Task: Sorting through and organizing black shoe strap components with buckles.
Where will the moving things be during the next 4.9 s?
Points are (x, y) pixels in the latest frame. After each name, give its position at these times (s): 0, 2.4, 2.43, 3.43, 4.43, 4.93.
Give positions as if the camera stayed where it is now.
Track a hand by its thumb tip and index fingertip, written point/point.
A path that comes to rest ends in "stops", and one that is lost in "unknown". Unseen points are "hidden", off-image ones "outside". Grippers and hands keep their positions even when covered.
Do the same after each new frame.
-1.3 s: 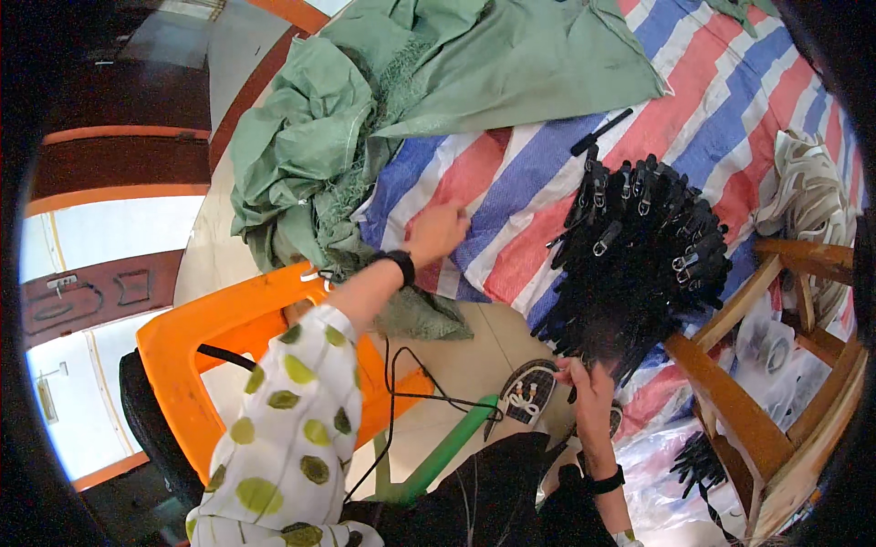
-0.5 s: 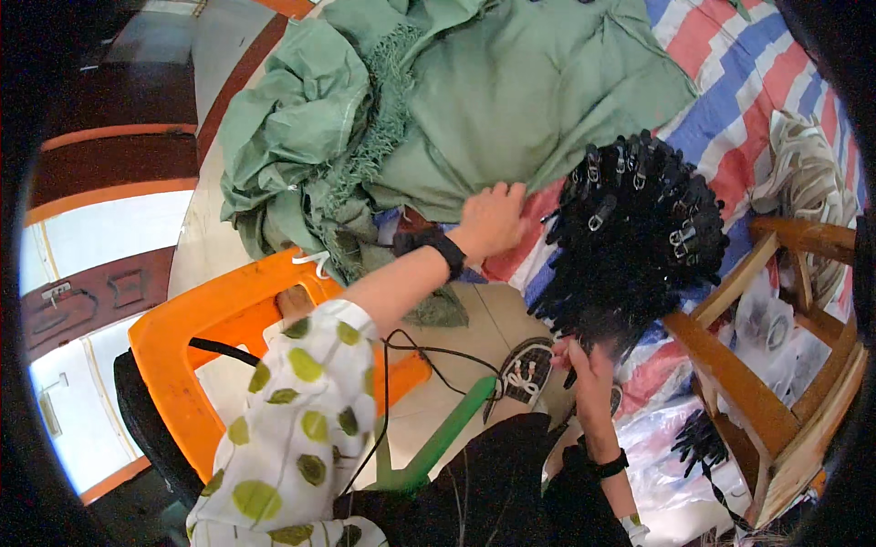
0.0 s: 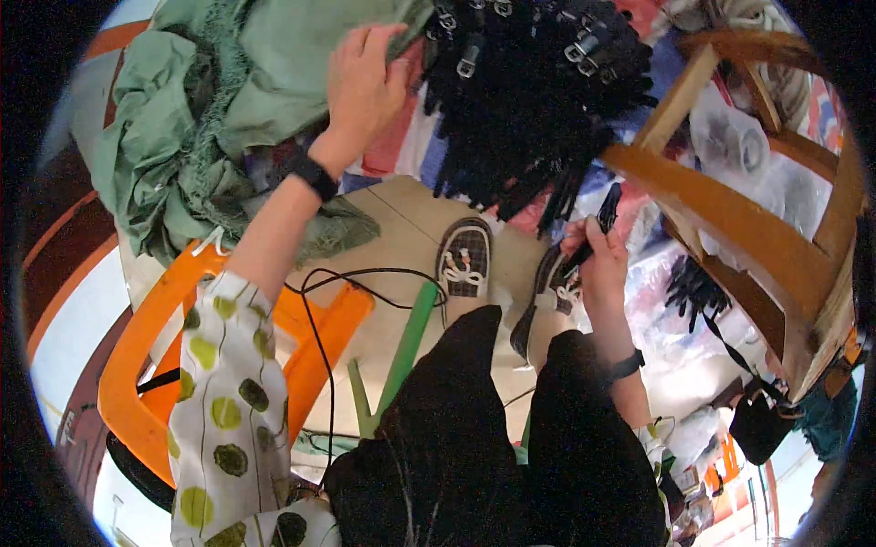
green fringed cloth: (246, 96) (226, 118) stops
bundle of black buckled straps: (597, 230) (542, 207) (538, 206) (475, 188) (440, 158) (459, 148)
left hand: (404, 60)/(405, 35) (533, 185)/(514, 162) (533, 185)/(518, 166) (483, 197)/(494, 198) (441, 174)/(450, 183) (474, 173)/(475, 181)
right hand: (594, 223)/(583, 224) (559, 173)/(541, 181) (561, 175)/(543, 182) (550, 185)/(534, 183) (561, 192)/(552, 202) (528, 178)/(524, 199)

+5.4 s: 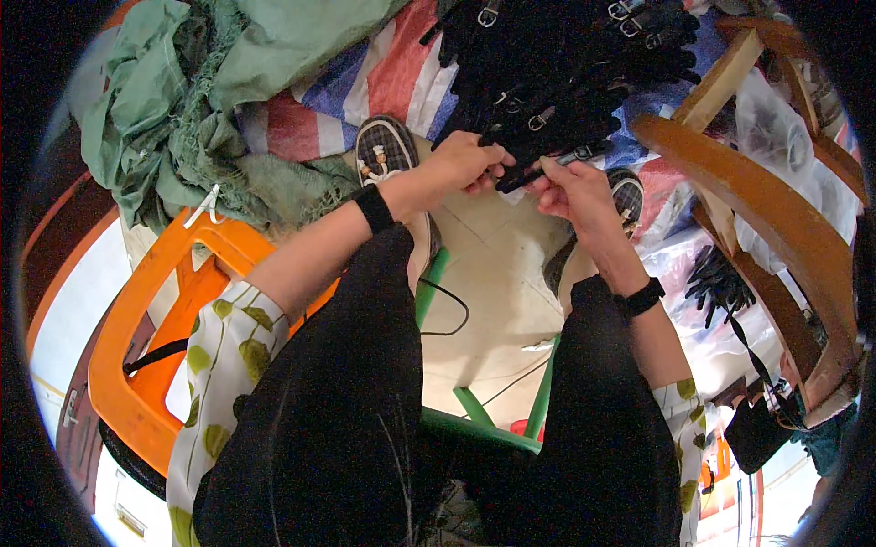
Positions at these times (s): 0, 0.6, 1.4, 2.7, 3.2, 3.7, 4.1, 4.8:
bundle of black buckled straps: (495, 126) (517, 166) (455, 115) (469, 108) (461, 97) (497, 155) (423, 92) (441, 97)
left hand: (505, 153)/(511, 167) (525, 190)/(518, 210) (471, 129)/(486, 137) (479, 136)/(484, 157) (479, 136)/(481, 155) (509, 180)/(522, 193) (440, 112)/(456, 123) (462, 124)/(471, 134)
right hand: (547, 158)/(545, 176) (537, 168)/(534, 183) (614, 156)/(619, 172) (572, 147)/(563, 158) (577, 155)/(577, 160) (542, 154)/(542, 155) (547, 117)/(542, 137) (564, 128)/(565, 139)

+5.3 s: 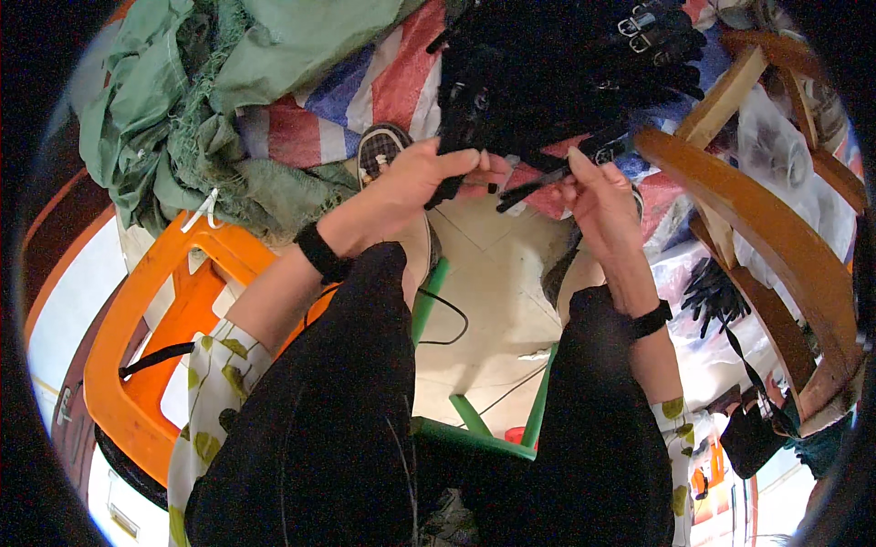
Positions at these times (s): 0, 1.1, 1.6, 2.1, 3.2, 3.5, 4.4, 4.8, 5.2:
bundle of black buckled straps: (465, 120) (449, 111) (434, 114) (404, 96) (481, 124) (434, 101) (395, 87) (405, 94) (471, 118)
left hand: (482, 152)/(495, 160) (469, 136)/(483, 146) (452, 159)/(458, 163) (422, 124)/(437, 130) (497, 175)/(502, 178) (463, 144)/(458, 157) (422, 118)/(432, 132) (435, 134)/(447, 137) (475, 174)/(482, 167)
right hand: (573, 152)/(570, 171) (570, 154)/(565, 175) (529, 141)/(523, 164) (561, 119)/(569, 139) (513, 157)/(522, 168) (567, 155)/(558, 163) (494, 124)/(496, 143) (482, 146)/(486, 156) (483, 152)/(489, 163)

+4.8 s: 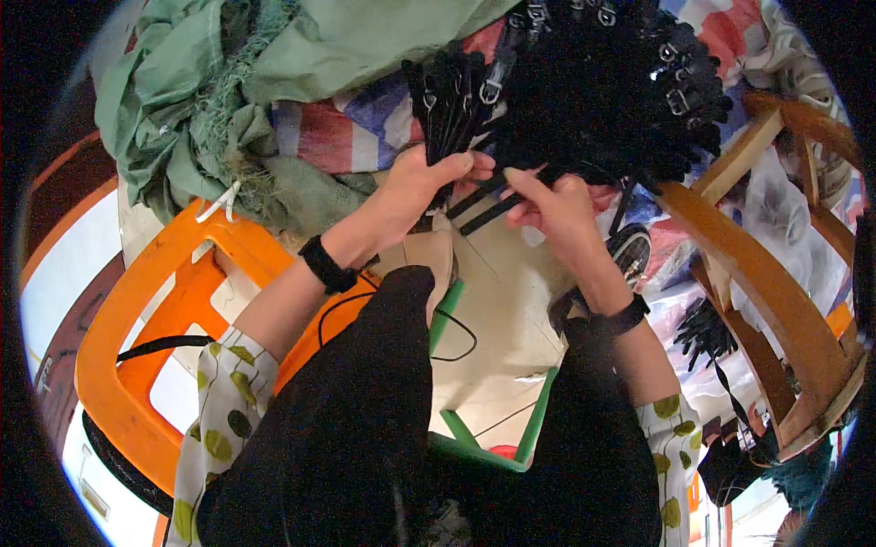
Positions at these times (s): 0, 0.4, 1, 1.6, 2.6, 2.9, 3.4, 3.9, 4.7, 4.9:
bundle of black buckled straps: (449, 116) (511, 149) (475, 131) (489, 127) (523, 176) (516, 155) (512, 142) (348, 4) (353, 23) (353, 23)
bundle of black buckled straps: hidden hidden hidden hidden hidden hidden hidden hidden (505, 112) (519, 167)
left hand: (474, 160)/(483, 164) (506, 204)/(512, 197) (486, 187)/(490, 190) (496, 190)/(489, 199) (532, 221)/(540, 227) (526, 210)/(534, 213) (515, 197)/(495, 214) (374, 57)/(382, 46) (520, 138)/(502, 134) (530, 184)/(542, 197)
right hand: (514, 177)/(514, 186) (515, 183)/(518, 194) (630, 208)/(632, 210) (630, 215)/(641, 192) (591, 202)/(584, 199) (563, 192)/(559, 210) (547, 207)/(545, 209) (586, 243)/(580, 240) (573, 195)/(572, 199) (579, 205)/(577, 212)

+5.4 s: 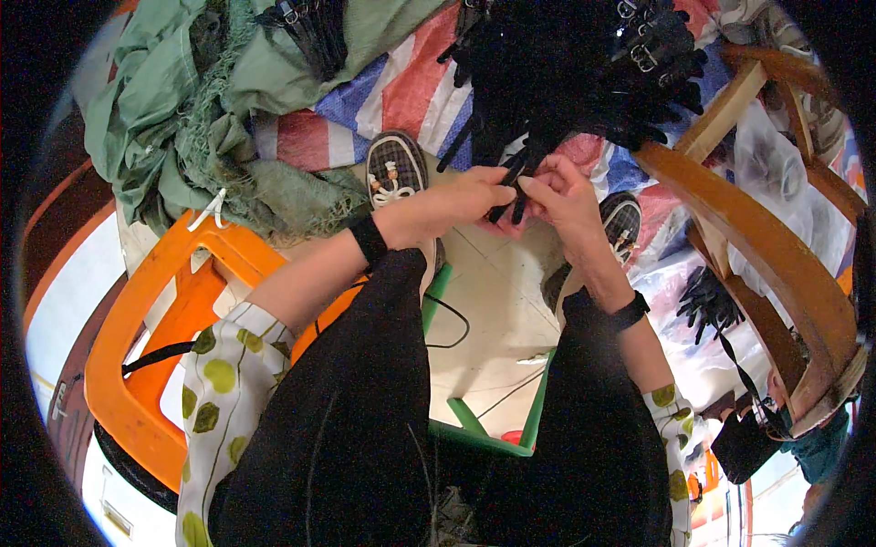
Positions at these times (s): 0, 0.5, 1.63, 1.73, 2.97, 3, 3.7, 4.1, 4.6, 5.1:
bundle of black buckled straps: (515, 171) (519, 164) (450, 121) (461, 128) (449, 119) (449, 122) (506, 165) (496, 157) (508, 163) (490, 145)
left hand: (517, 195)/(528, 198) (522, 205)/(514, 205) (462, 155)/(456, 166) (468, 165)/(470, 179) (481, 161)/(480, 179) (482, 161)/(482, 180) (505, 186)/(505, 199) (503, 189)/(505, 193) (507, 185)/(514, 193) (485, 163)/(477, 169)
right hand: (527, 180)/(533, 181) (511, 179)/(513, 191) (531, 159)/(531, 169) (517, 155)/(520, 167) (584, 129)/(577, 136) (578, 138)/(572, 146) (513, 178)/(519, 183) (549, 168)/(544, 172) (541, 172)/(535, 177) (509, 151)/(504, 155)

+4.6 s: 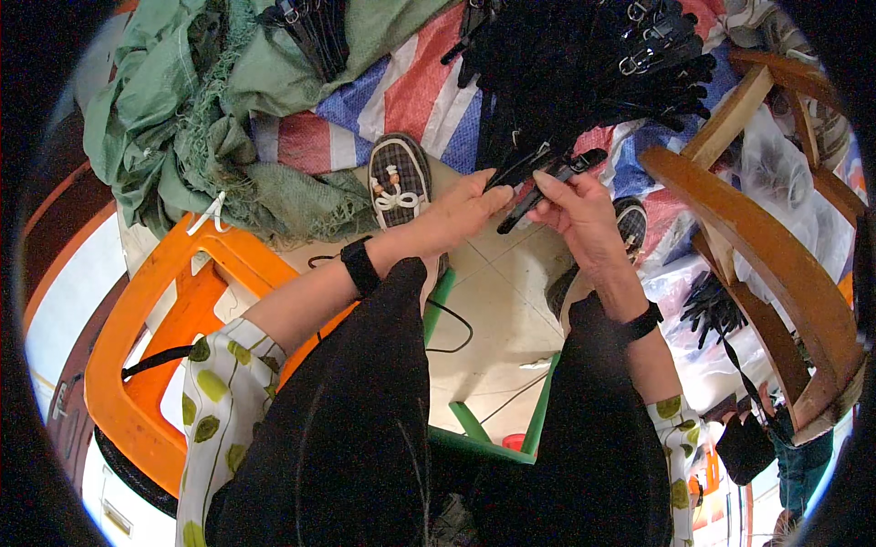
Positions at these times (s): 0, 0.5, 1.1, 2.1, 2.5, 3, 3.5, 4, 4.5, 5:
bundle of black buckled straps: (512, 167) (493, 148) (438, 92) (474, 157) (472, 153) (438, 118) (462, 145) (476, 163) (448, 126) (426, 121)
left hand: (510, 189)/(517, 197) (489, 167)/(480, 172) (456, 132)/(452, 145) (486, 179)/(493, 191) (475, 180)/(481, 196) (455, 159)/(458, 171) (475, 180)/(481, 186) (485, 196)/(495, 199) (460, 166)/(473, 180) (446, 154)/(455, 165)
right hand: (545, 176)/(539, 181) (512, 155)/(508, 159) (516, 162)/(516, 184) (496, 208)/(507, 220) (509, 164)/(507, 182) (499, 172)/(503, 189) (482, 219)/(490, 225) (497, 189)/(508, 200) (550, 141)/(546, 161) (506, 142)/(513, 151)

